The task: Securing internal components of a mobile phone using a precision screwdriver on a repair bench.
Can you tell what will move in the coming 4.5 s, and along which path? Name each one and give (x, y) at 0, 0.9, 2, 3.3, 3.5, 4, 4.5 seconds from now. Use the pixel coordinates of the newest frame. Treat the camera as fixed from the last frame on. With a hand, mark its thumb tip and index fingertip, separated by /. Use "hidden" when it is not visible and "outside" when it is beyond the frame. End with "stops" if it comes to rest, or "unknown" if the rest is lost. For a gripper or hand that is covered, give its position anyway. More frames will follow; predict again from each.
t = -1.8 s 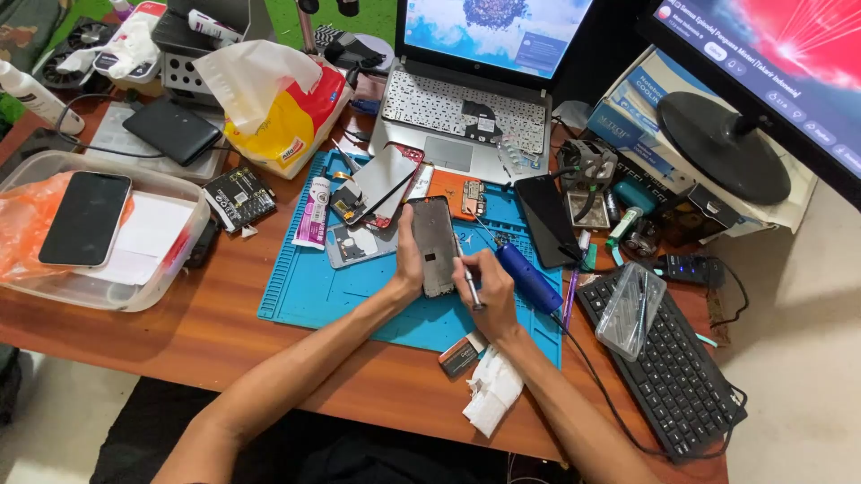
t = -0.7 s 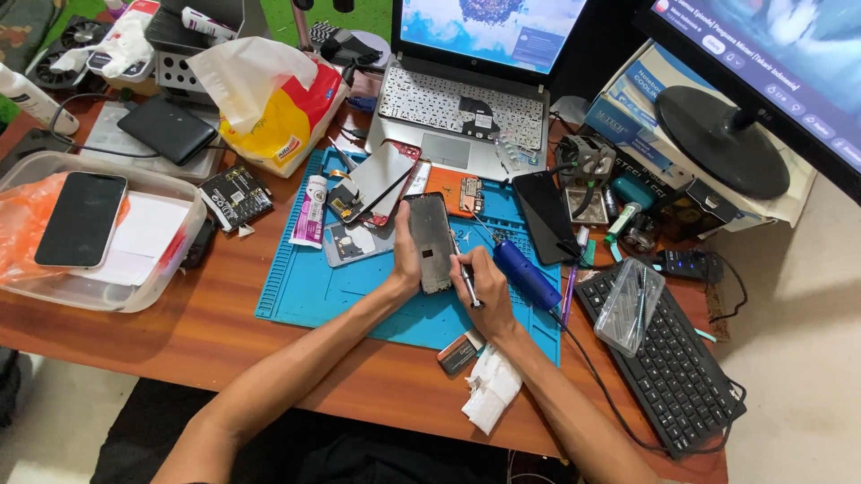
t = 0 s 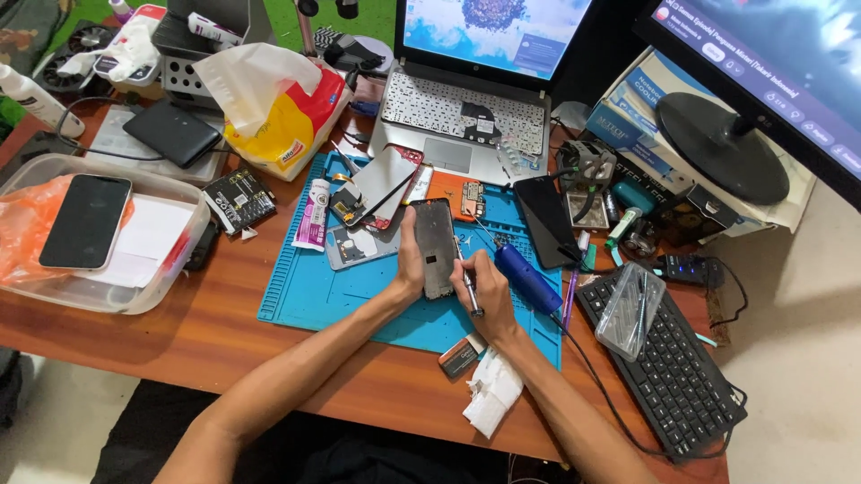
left hand: (410, 209)/(410, 200) (396, 206)/(442, 209) stops

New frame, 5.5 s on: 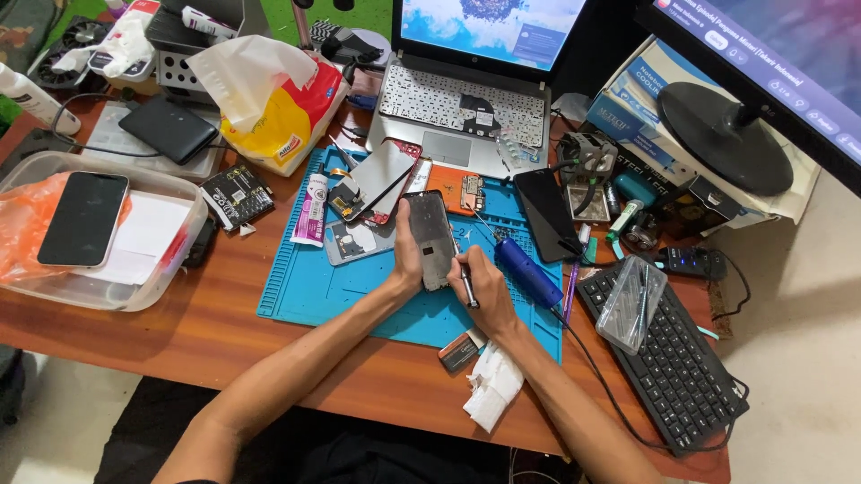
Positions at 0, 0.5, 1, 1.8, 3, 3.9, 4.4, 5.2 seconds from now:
gray phone frame: (432, 239) (431, 242) (431, 242) (433, 241) (453, 267) (443, 254) (445, 259) (452, 275)
precision screwdriver: (465, 278) (464, 276) (465, 278) (475, 270) (483, 274) stops
left hand: (402, 202)/(448, 207) (403, 201)/(449, 215) (400, 200)/(448, 211) (400, 201)/(451, 215) (466, 236)/(481, 203) (428, 214)/(471, 228) (448, 225)/(443, 208) (479, 247)/(490, 214)
right hand: (453, 261)/(457, 266) (451, 258)/(454, 264) (451, 262)/(455, 265) (468, 250)/(470, 253) (469, 253)/(471, 259) (472, 244)/(471, 266) (461, 248)/(460, 257) (466, 256)/(473, 269)

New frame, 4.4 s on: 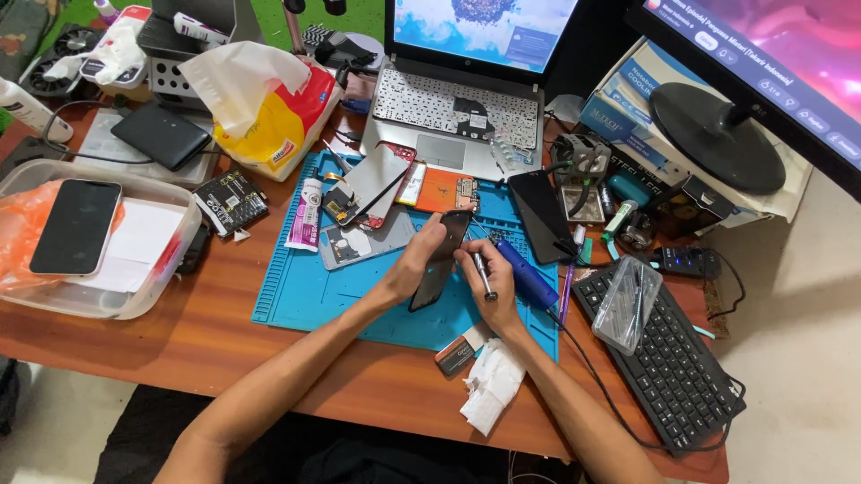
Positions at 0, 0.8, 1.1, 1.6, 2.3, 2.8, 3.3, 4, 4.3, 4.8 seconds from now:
gray phone frame: (440, 261) (446, 277) (448, 269) (448, 263) (454, 262) (458, 264) (457, 263) (454, 265) (447, 263) (444, 258)
left hand: (442, 227)/(438, 209) (473, 248)/(484, 215) (458, 238)/(472, 215) (447, 232)/(448, 218) (456, 244)/(483, 226) (449, 249)/(484, 219) (454, 248)/(483, 221) (455, 239)/(469, 217) (436, 234)/(451, 212) (431, 229)/(447, 214)
right hand: (456, 249)/(455, 258) (461, 257)/(468, 270) (469, 260)/(469, 263) (468, 246)/(468, 263) (476, 250)/(472, 259) (474, 257)/(474, 259) (473, 262)/(475, 260) (470, 261)/(473, 257) (472, 247)/(468, 259) (469, 255)/(468, 253)

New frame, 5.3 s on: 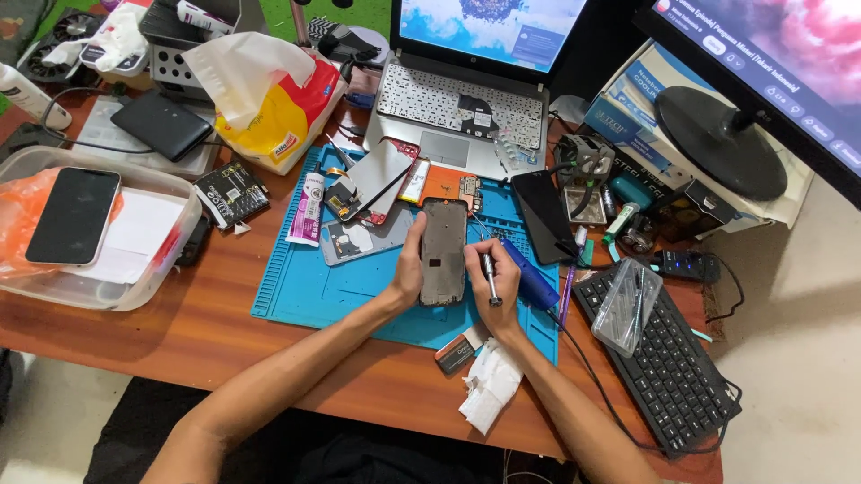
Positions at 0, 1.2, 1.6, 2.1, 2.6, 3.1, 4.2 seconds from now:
gray phone frame: (443, 251) (415, 228) stops
precision screwdriver: (488, 274) (444, 152) stops
left hand: (431, 212)/(446, 203) (382, 193)/(434, 219) stops
right hand: (468, 248)/(467, 256) (417, 155)/(436, 160) stops

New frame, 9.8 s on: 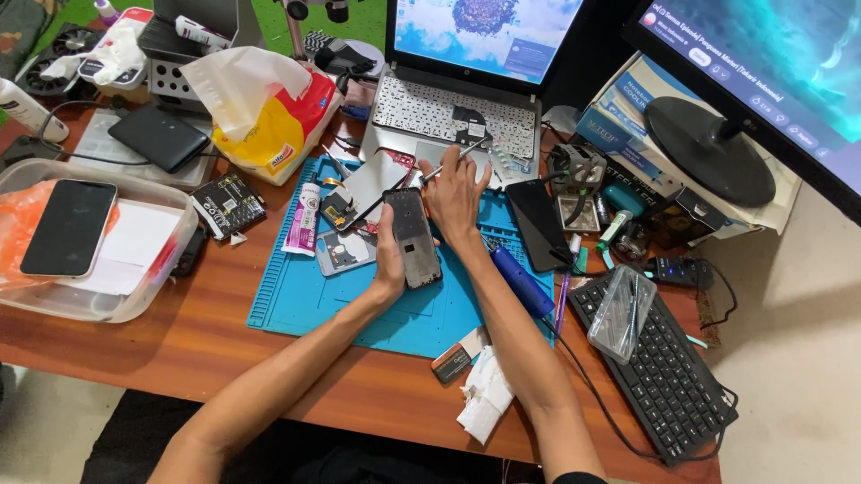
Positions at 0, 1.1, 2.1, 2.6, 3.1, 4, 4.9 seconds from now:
precision screwdriver: (453, 159) (454, 159) (455, 158) (457, 158) (470, 169) (448, 282) (457, 285)
right hand: (419, 163)/(442, 168) (416, 163)/(442, 167) (419, 163)/(443, 168) (423, 159)/(444, 167) (465, 137)/(442, 165) (436, 271)/(439, 263) (446, 269)/(450, 269)

